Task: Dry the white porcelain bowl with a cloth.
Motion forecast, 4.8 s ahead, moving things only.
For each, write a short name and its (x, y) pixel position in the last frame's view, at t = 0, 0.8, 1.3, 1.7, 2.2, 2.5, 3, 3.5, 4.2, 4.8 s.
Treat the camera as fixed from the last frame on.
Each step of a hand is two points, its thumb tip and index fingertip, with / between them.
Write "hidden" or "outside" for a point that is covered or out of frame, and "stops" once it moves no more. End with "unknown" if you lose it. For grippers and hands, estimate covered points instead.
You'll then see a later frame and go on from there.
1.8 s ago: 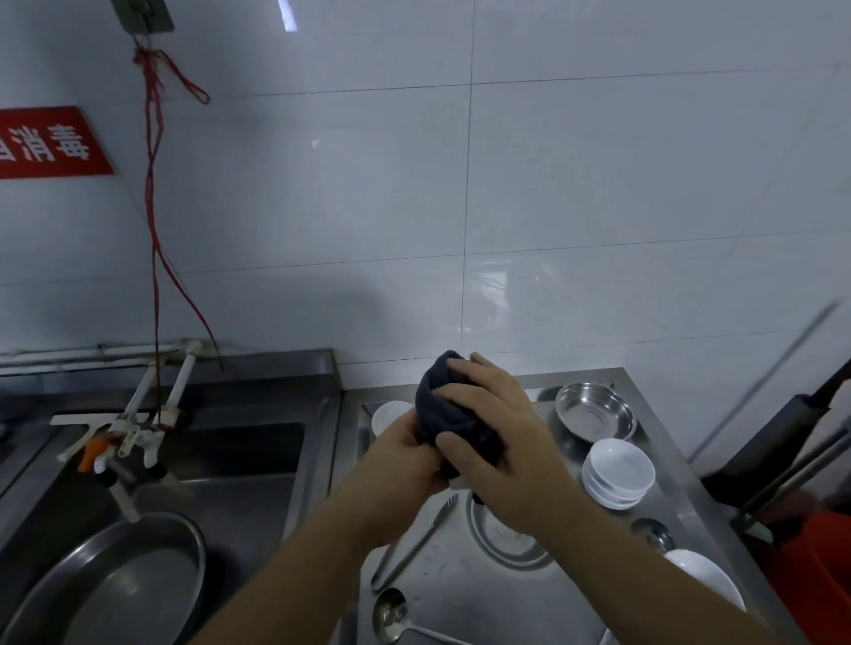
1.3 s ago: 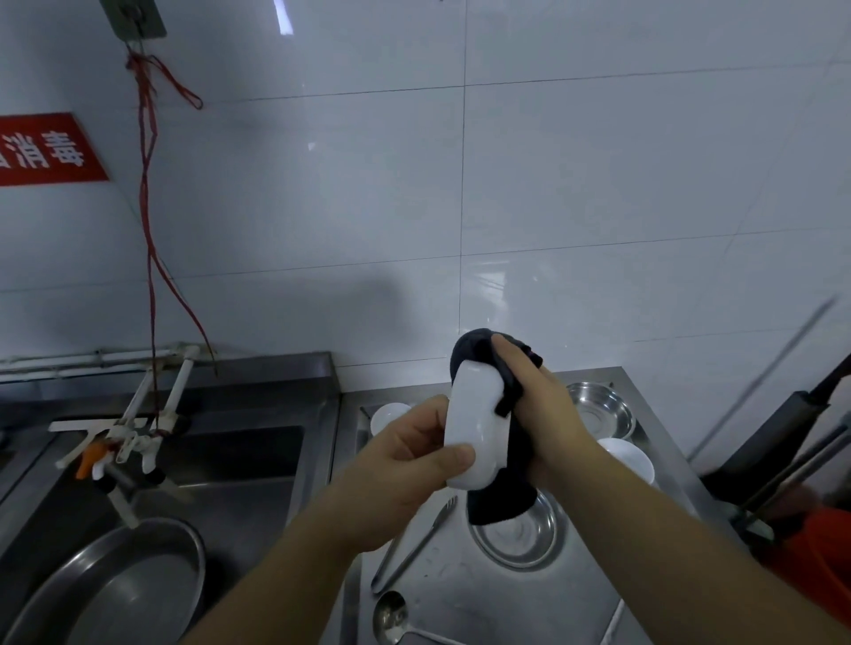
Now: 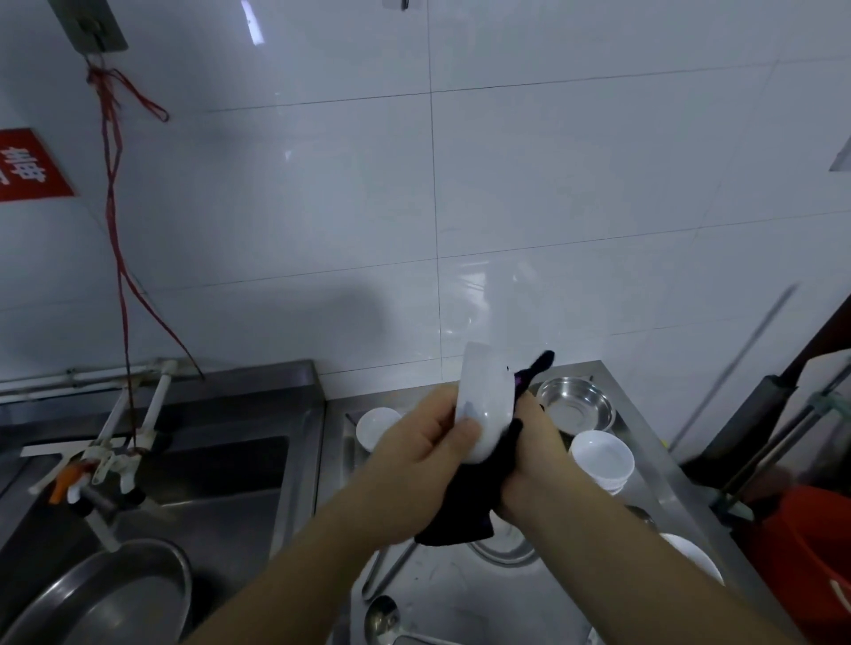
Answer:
white porcelain bowl: (485, 399) (460, 420) (472, 488) (547, 491) (676, 487) (713, 499) (705, 557) (689, 566) (678, 552) (678, 552)
black and purple cloth: (479, 485) (504, 524) (508, 586) (611, 565) (760, 538) (796, 545) (770, 596) (752, 603) (719, 524) (508, 482)
left hand: (474, 416)/(490, 412) (478, 481)/(500, 438) (424, 475)/(444, 463) (496, 476)/(509, 461) (631, 473)/(639, 465) (666, 488)/(677, 478) (666, 539)/(666, 536) (644, 546)/(654, 545) (604, 522)/(595, 519) (428, 524)/(418, 518)
right hand: (496, 375)/(465, 400) (481, 401)/(476, 427) (501, 458)/(487, 475) (585, 473)/(583, 475) (728, 481)/(724, 476) (766, 503)/(764, 506) (745, 573)/(758, 565) (734, 587)/(740, 570) (703, 514)/(703, 500) (510, 495)/(504, 480)

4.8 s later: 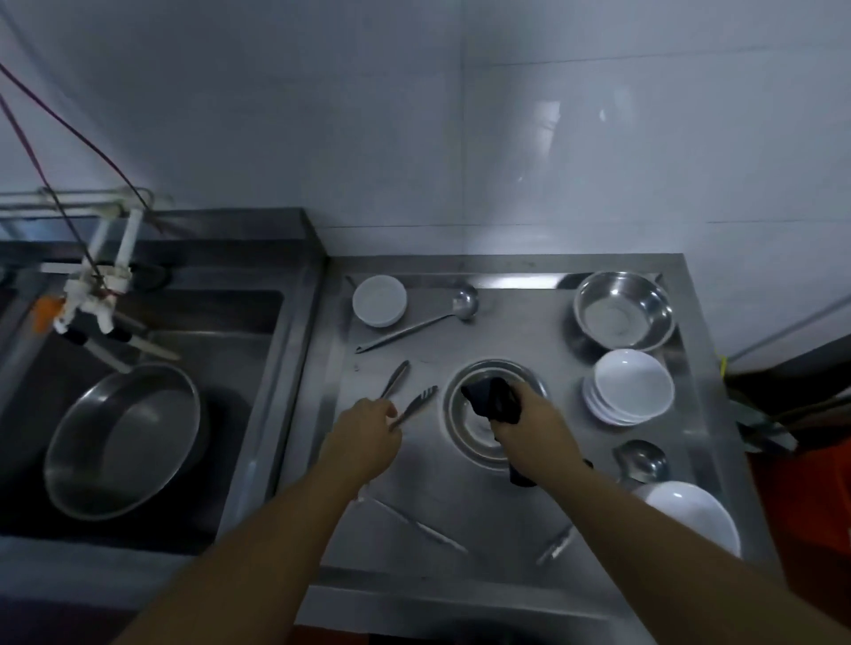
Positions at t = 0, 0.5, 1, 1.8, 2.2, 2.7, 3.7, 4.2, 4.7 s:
white porcelain bowl: (380, 301) (380, 301) (384, 301) (377, 337) (401, 368) (355, 396) (168, 399) (232, 370) (224, 406)
black and purple cloth: (497, 406) (431, 359) (437, 352) (429, 341) (436, 369) (389, 411) (216, 510) (277, 439) (297, 524)
left hand: (398, 426)/(392, 415) (356, 357)/(356, 350) (369, 315)/(363, 321) (367, 351)/(368, 347) (407, 372)/(421, 350) (331, 357)/(418, 364) (103, 404)/(277, 331) (198, 383)/(276, 311) (207, 431)/(253, 316)
right hand: (496, 420)/(493, 402) (439, 372)/(438, 362) (443, 365)/(444, 358) (425, 342)/(433, 321) (428, 376)/(431, 334) (375, 411)/(360, 404) (161, 416)/(151, 422) (282, 349)/(269, 358) (257, 421)/(234, 431)

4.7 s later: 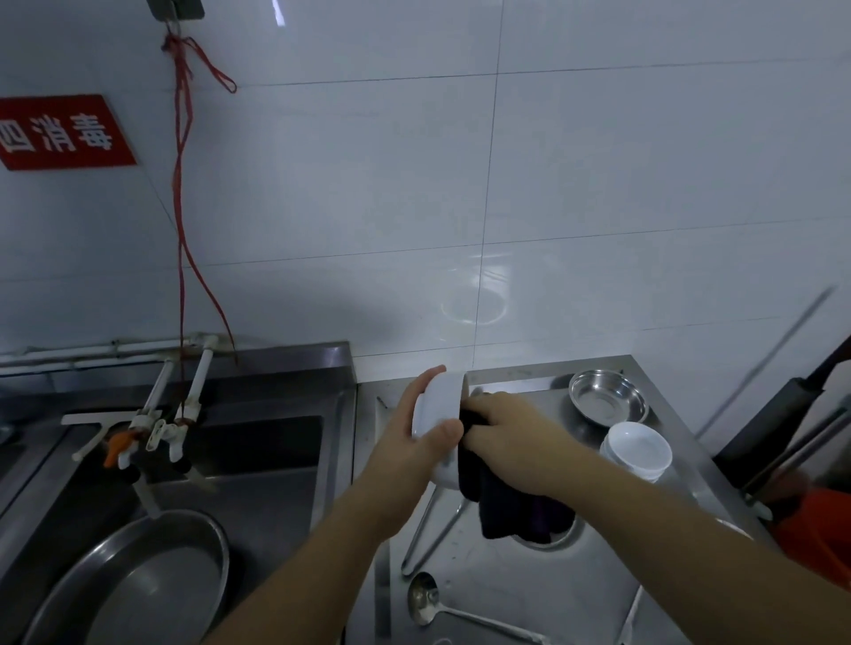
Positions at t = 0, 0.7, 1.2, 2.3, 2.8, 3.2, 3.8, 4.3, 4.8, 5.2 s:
white porcelain bowl: (441, 423) (449, 423) (438, 399) (473, 424) (456, 450) (489, 422) (498, 407) (494, 401) (492, 413) (492, 431)
black and purple cloth: (505, 496) (493, 488) (494, 482) (487, 397) (474, 411) (479, 494) (481, 502) (487, 502) (515, 502) (540, 498)
left hand: (471, 414)/(448, 368) (473, 458)/(439, 362) (397, 413)/(425, 401) (471, 453)/(486, 431) (459, 421)/(482, 426) (482, 435)/(502, 420) (489, 418)/(509, 403) (489, 447)/(511, 429) (494, 466)/(503, 437) (472, 482)/(501, 459)
right hand: (463, 432)/(446, 442) (459, 384)/(442, 405) (487, 381)/(459, 397) (466, 350)/(450, 353) (466, 385)/(454, 376) (490, 359)/(461, 406) (498, 387)/(469, 409) (496, 392)/(472, 408) (516, 400)/(501, 410) (520, 406)/(517, 414)

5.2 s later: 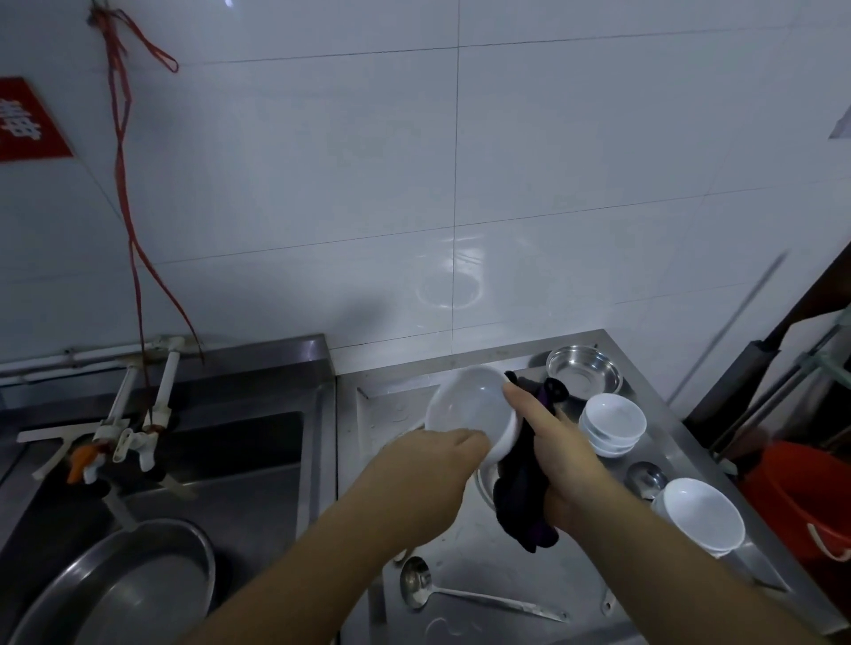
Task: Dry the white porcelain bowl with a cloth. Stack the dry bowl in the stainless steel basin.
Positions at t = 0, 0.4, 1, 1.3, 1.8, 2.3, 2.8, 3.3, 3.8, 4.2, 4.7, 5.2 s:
white porcelain bowl: (473, 414) (505, 402) (610, 432) (693, 442) (740, 474) (715, 508) stops
black and purple cloth: (524, 475) (534, 486) (663, 491) (749, 494) (794, 516) (766, 543) (771, 514) (628, 496) (548, 609) (567, 614) (583, 608) (583, 608)
left hand: (456, 465)/(484, 440) (475, 424)/(473, 379) (560, 427)/(564, 414) (656, 435)/(655, 425) (709, 473)/(703, 465) (679, 508)/(675, 498) (662, 503)/(652, 495) (569, 534)/(552, 524) (504, 618)/(494, 599) (517, 578)/(508, 560) (608, 518)/(594, 500) (678, 486)/(675, 502)
right hand: (500, 387)/(497, 394) (537, 397)/(520, 413) (653, 430)/(648, 434) (732, 448)/(739, 445) (784, 479)/(785, 467) (756, 514)/(763, 492) (764, 499)/(768, 483) (636, 501)/(631, 479) (558, 626)/(550, 580) (572, 567)/(570, 540) (680, 477)/(681, 462) (729, 473)/(713, 481)

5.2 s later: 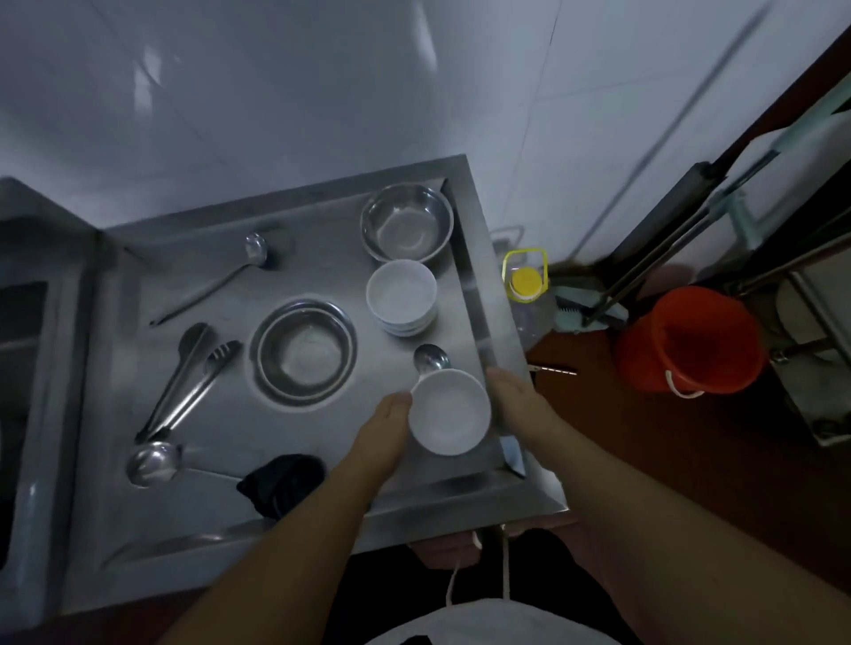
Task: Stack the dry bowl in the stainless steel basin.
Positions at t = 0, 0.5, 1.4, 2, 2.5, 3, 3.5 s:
white porcelain bowl: (449, 411) (448, 409) (439, 294) (394, 165) (398, 180) (405, 193) (402, 190)
stack of white bowls: (449, 414) (448, 413) (438, 305) (397, 186) (401, 196) (408, 207) (406, 216)
left hand: (412, 390)/(419, 400) (403, 400)/(421, 406) (369, 284)/(402, 307) (339, 146)/(373, 185) (370, 172)/(388, 193) (372, 179)/(389, 204) (353, 259)/(365, 273)
right hand: (486, 373)/(478, 375) (480, 384)/(467, 396) (484, 251)/(455, 290) (433, 133)/(417, 182) (429, 157)/(425, 187) (431, 163)/(425, 194) (439, 250)/(433, 263)

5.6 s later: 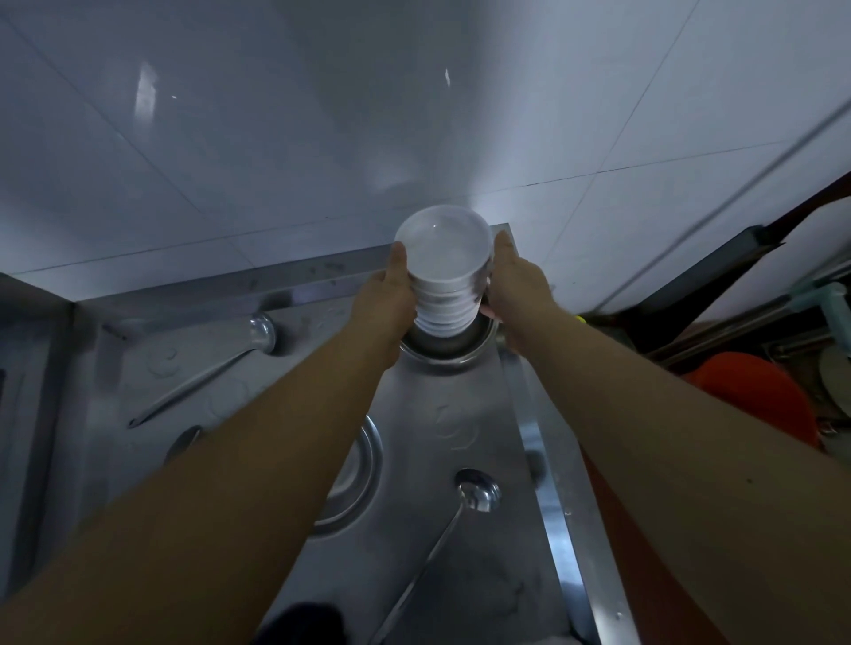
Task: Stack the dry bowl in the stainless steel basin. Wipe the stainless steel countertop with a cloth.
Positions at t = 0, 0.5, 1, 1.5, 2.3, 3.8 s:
black and purple cloth: (303, 625) (303, 625) (303, 625) (303, 625) (303, 625) (345, 640)
steel ladle: (477, 491) (477, 491) (477, 491) (477, 491) (485, 472) (200, 539)
left hand: (396, 242)/(410, 279) (372, 413)/(370, 417) outside/(330, 635) outside/(354, 603) (424, 560)/(429, 570) outside
right hand: (498, 235)/(476, 275) (481, 413)/(475, 421) (437, 629)/(440, 619) (449, 625)/(452, 628) (507, 591)/(498, 596) outside/(289, 632)

